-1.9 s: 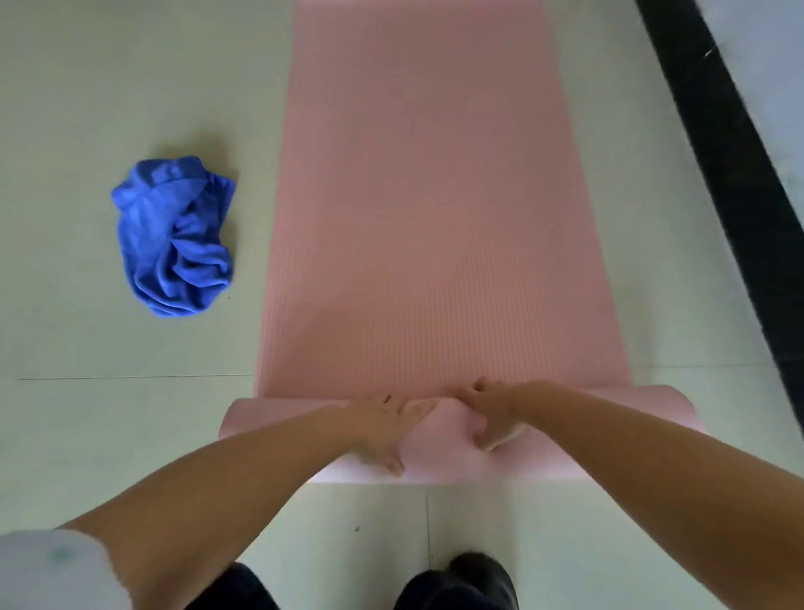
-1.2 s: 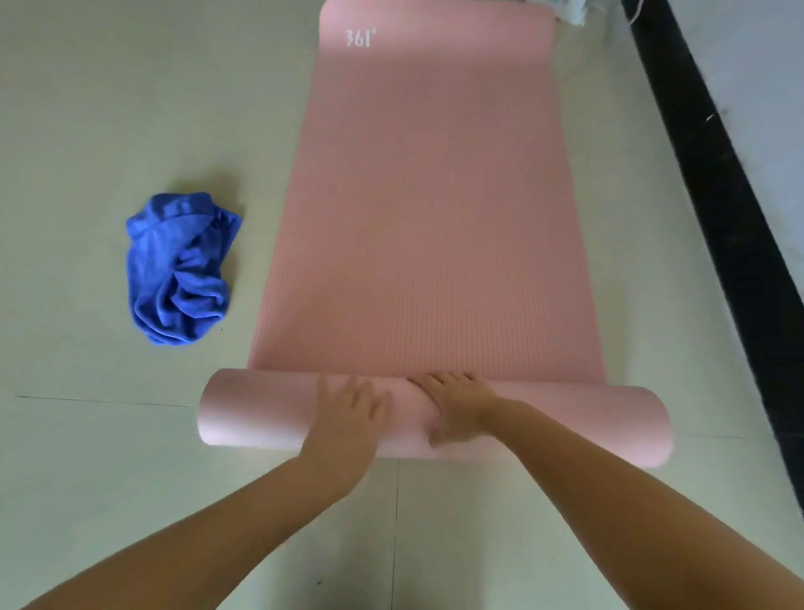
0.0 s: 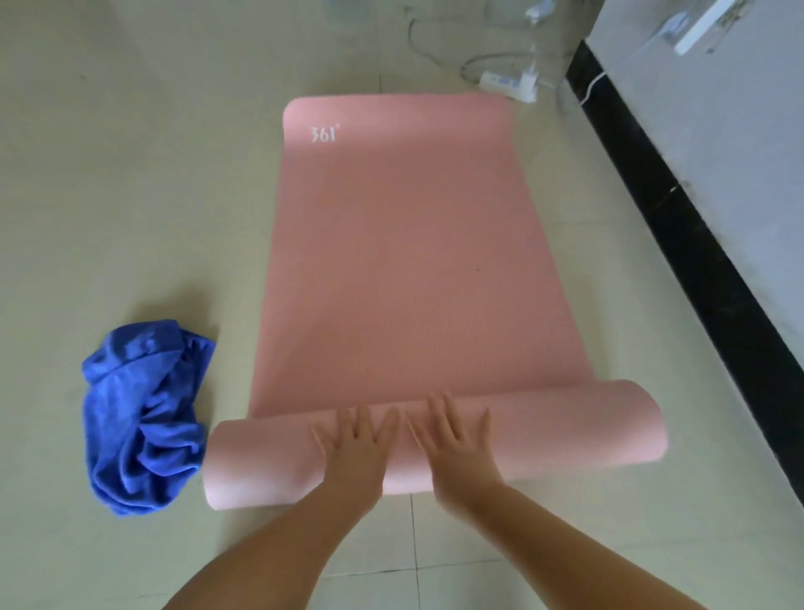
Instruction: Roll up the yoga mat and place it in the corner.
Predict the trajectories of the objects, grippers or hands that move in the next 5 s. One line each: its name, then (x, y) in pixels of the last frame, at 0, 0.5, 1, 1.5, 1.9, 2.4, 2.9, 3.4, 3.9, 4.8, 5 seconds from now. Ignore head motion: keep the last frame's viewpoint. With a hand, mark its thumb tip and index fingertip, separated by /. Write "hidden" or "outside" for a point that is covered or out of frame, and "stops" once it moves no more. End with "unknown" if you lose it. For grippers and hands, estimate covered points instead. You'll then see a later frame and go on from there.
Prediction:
pink yoga mat: (421, 327) (416, 310) (410, 289) (397, 265) (388, 248) (386, 224) (399, 210) (397, 194) (405, 169) (411, 145) (410, 146)
left hand: (367, 475)/(387, 404) (353, 468)/(364, 386) (347, 433)/(358, 354) (331, 401)/(341, 326) (326, 365)/(346, 300) (321, 301)/(342, 261) (327, 300)/(340, 241) (321, 258)/(345, 212) (332, 241)/(338, 192) (354, 210)/(341, 164) (354, 213)/(336, 157)
right hand: (441, 460)/(409, 401) (408, 438)/(396, 368) (426, 458)/(407, 380) (404, 377)/(398, 311) (397, 352)/(392, 291) (364, 325)/(362, 266) (364, 276)/(363, 245) (391, 287)/(374, 219) (381, 215)/(367, 182) (389, 196)/(371, 156) (385, 183)/(372, 152)

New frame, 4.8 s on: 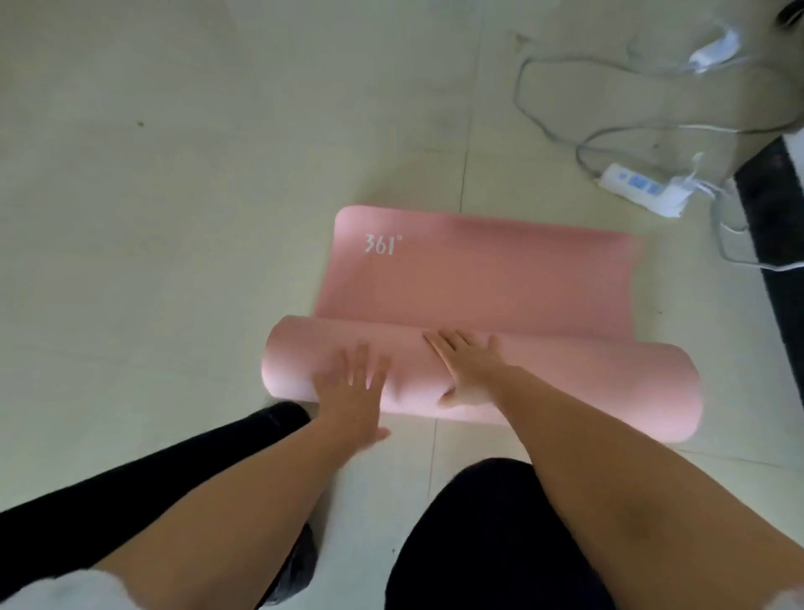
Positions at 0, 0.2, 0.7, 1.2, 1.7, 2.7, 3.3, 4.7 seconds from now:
pink yoga mat: (484, 333) (482, 322) (473, 292) (463, 261) (461, 237) outside outside outside
left hand: (388, 423)/(383, 350) (391, 405)/(380, 325) (393, 305)/(420, 267) (404, 268)/(406, 230) (328, 225)/(297, 215) unknown
right hand: (438, 403)/(427, 329) (438, 380)/(430, 313) (451, 332)/(428, 270) (453, 306)/(429, 250) (444, 233)/(438, 202) outside outside outside

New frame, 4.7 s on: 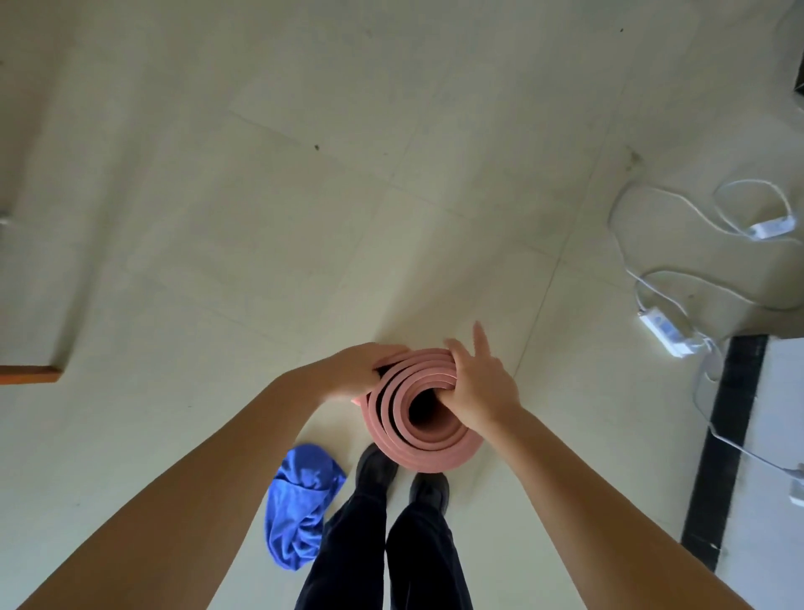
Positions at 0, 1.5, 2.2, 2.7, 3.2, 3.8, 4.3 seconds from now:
pink yoga mat: (422, 409) outside hidden hidden hidden hidden hidden
left hand: (389, 377)/(415, 371) outside unknown
right hand: (439, 387)/(445, 333) outside unknown

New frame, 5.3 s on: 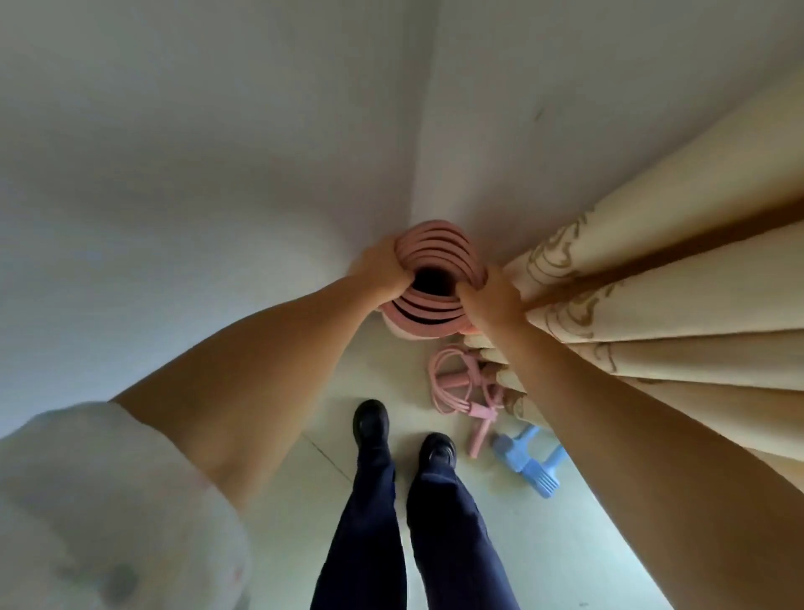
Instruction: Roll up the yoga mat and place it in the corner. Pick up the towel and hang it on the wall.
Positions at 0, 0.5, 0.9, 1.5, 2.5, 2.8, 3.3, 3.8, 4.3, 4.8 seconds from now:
pink yoga mat: (431, 280) (428, 260) (420, 251) (418, 228) stops
left hand: (411, 271)/(404, 237) (407, 254)/(367, 221) (401, 270)/(376, 236) outside outside outside unknown
right hand: (459, 282)/(470, 268) (450, 254)/(479, 233) (446, 263)/(454, 234) (323, 584)/(266, 532) outside outside unknown

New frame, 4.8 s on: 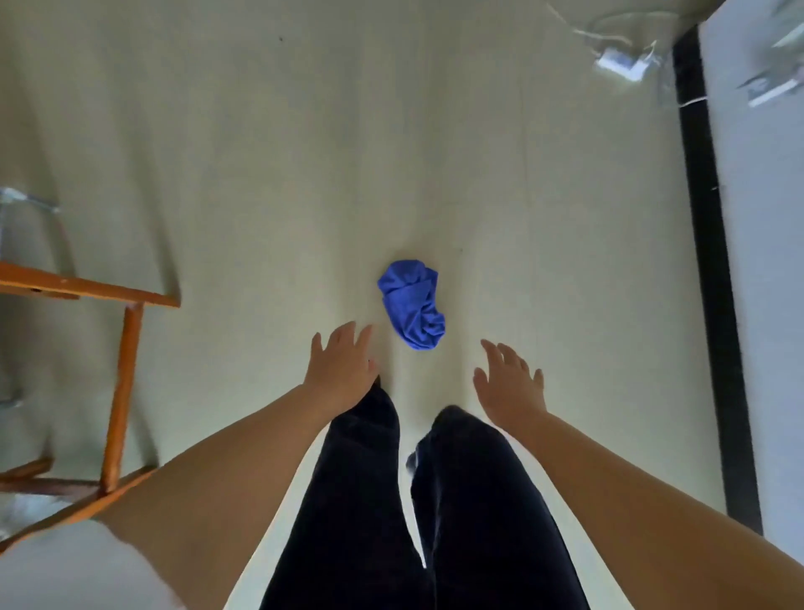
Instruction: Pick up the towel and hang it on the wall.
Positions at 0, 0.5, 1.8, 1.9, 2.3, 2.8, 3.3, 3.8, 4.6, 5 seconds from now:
blue towel: (412, 303) (410, 299) (384, 293) (376, 254) (434, 242) (548, 320) outside outside outside hidden
left hand: (371, 351)/(368, 317) (401, 317)/(400, 299) (337, 226)/(353, 231) (306, 177)/(336, 180) (363, 165)/(381, 171) (756, 238)/outside outside outside unknown
right hand: (480, 368)/(484, 338) (432, 305)/(432, 303) (422, 305)/(425, 315) (422, 284)/(423, 297) (547, 201)/(533, 202) (662, 366)/(642, 317) outside outside unknown

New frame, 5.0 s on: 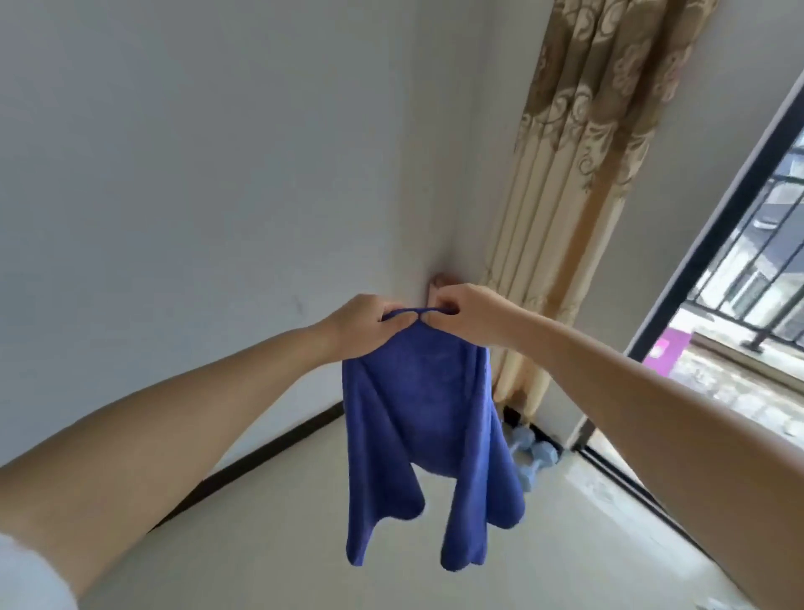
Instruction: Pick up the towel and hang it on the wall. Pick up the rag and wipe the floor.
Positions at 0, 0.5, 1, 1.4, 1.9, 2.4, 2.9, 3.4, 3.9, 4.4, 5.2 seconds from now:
blue towel: (427, 421) (399, 200) (359, 75) (306, 10) (320, 47) (328, 38) hidden hidden hidden hidden hidden
left hand: (415, 310)/(402, 338) (404, 121)/(390, 134) outside outside outside (313, 71)/(300, 61) (404, 367)/(386, 375) outside outside unknown
right hand: (423, 315)/(447, 321) (418, 124)/(427, 135) outside outside outside (325, 85)/(313, 70) (407, 350)/(387, 350) (505, 589)/outside outside unknown

